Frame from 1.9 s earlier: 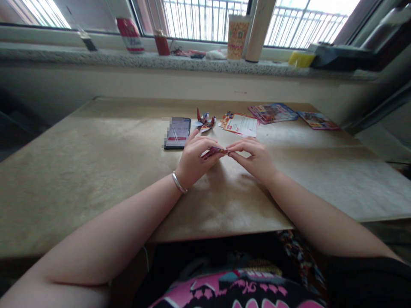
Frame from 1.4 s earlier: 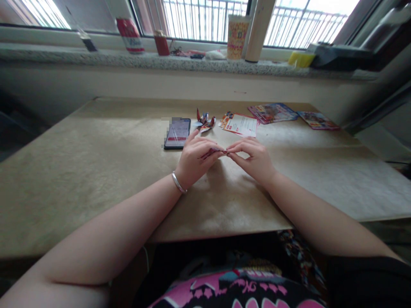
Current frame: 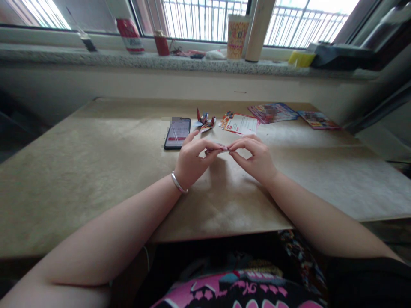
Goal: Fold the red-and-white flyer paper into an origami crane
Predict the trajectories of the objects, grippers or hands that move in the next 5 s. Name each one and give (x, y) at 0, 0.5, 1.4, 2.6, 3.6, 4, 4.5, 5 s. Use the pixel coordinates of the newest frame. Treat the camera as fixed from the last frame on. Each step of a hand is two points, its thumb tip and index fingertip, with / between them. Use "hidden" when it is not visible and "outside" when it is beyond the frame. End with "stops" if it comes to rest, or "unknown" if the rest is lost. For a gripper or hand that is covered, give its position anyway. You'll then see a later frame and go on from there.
left hand: (223, 150)/(220, 151) (223, 154)/(222, 154) (223, 151)/(222, 154) (223, 152)/(220, 154) (221, 153)/(219, 156) (222, 154)/(219, 156) (210, 144)/(214, 145) (213, 152)/(220, 152)
right hand: (231, 153)/(231, 153) (230, 154)/(229, 156) (231, 153)/(230, 155) (230, 154)/(229, 155) (231, 153)/(231, 155) (231, 155)/(232, 157) (236, 154)/(236, 155) (232, 153)/(234, 141)

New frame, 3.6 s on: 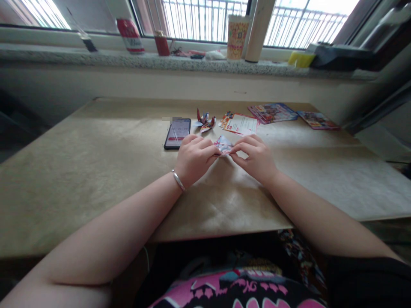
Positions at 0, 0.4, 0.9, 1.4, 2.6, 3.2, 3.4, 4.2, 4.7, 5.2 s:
red-and-white flyer paper with folds: (223, 146) (223, 144) (224, 143) (224, 146) (221, 152) (226, 150) (225, 150) (224, 152) (225, 152) (227, 154)
left hand: (221, 153)/(219, 156) (222, 154)/(219, 156) (210, 144)/(214, 145) (213, 152)/(220, 152) (223, 166)/(228, 139) (223, 176)/(233, 163) (224, 177)/(230, 168) (222, 173)/(227, 168) (221, 172)/(226, 168) (222, 179)/(226, 170)
right hand: (231, 153)/(231, 155) (231, 155)/(232, 157) (236, 154)/(236, 155) (232, 152)/(234, 141) (229, 152)/(230, 136) (235, 146)/(233, 142) (235, 148)/(234, 145) (239, 162)/(229, 155) (237, 160)/(229, 156) (236, 157)/(231, 152)

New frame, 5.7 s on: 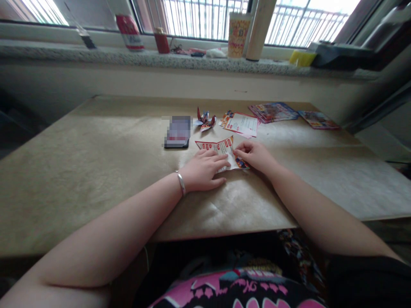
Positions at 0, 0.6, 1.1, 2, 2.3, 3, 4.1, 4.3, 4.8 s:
left hand: (225, 181)/(229, 168) (221, 168)/(223, 163) (220, 164)/(224, 151) (224, 177)/(213, 130) (225, 177)/(215, 129) (226, 175)/(216, 129) (224, 167)/(220, 127) (222, 167)/(220, 128) (223, 164)/(221, 132)
right hand: (234, 152)/(235, 155) (236, 159)/(227, 155) (232, 158)/(226, 153) (227, 159)/(224, 159) (227, 159)/(225, 160) (231, 157)/(226, 158) stops

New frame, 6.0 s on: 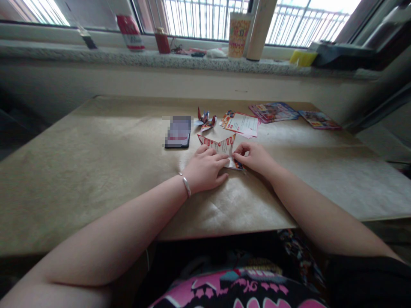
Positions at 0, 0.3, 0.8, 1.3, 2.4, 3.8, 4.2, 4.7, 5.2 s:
left hand: (228, 176)/(229, 165) (228, 176)/(228, 166) (227, 170)/(229, 158) (225, 169)/(226, 159) (224, 168)/(226, 161) (222, 164)/(217, 130) (222, 160)/(221, 129) (219, 157)/(224, 141) (225, 153)/(225, 151)
right hand: (233, 156)/(236, 158) (235, 155)/(237, 157) (234, 155)/(235, 157) (240, 157)/(231, 154) (236, 157)/(226, 148) (232, 155)/(222, 149) (231, 154)/(232, 146) (231, 154)/(229, 151) (230, 154)/(230, 152)

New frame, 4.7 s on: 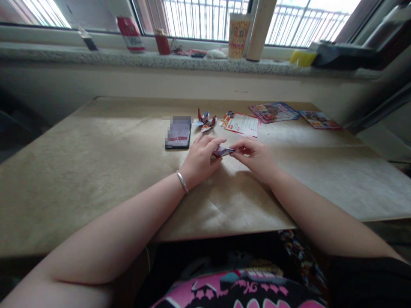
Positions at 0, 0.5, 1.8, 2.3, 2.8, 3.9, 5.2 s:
red-and-white flyer paper with folds: (224, 151) (223, 151) (224, 149) (225, 151) (226, 149) (226, 150) (228, 139)
left hand: (219, 157)/(225, 141) (225, 153)/(225, 151) (223, 149)/(221, 150) (227, 154)/(225, 154) (227, 154)/(225, 154) (226, 155)/(221, 157) (222, 151)/(211, 121)
right hand: (231, 154)/(230, 151) (230, 154)/(230, 153) (235, 151)/(235, 151) (230, 156)/(230, 155) (231, 155)/(228, 155) (232, 155)/(231, 156) (242, 144)/(243, 145)

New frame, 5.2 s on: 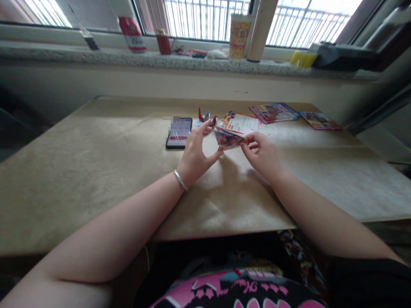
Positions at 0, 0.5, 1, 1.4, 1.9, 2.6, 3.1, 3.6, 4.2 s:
red-and-white flyer paper with folds: (229, 139) (228, 141) (227, 146) (230, 146) (231, 146) (232, 147) (233, 148) (232, 146) (224, 147)
left hand: (222, 151)/(212, 121) (223, 154)/(217, 130) (216, 156)/(220, 140) (216, 151)/(223, 146) (221, 155)/(225, 151) (222, 157)/(227, 154) (222, 159)/(228, 156) (222, 162)/(227, 157) (218, 155)/(200, 121)
right hand: (242, 144)/(243, 145) (233, 151)/(231, 148) (239, 145)/(239, 143) (236, 150)/(235, 148) (237, 154)/(234, 147) (240, 150)/(238, 150) (240, 151)/(241, 149) (236, 153)/(238, 150) (238, 150)/(240, 147)

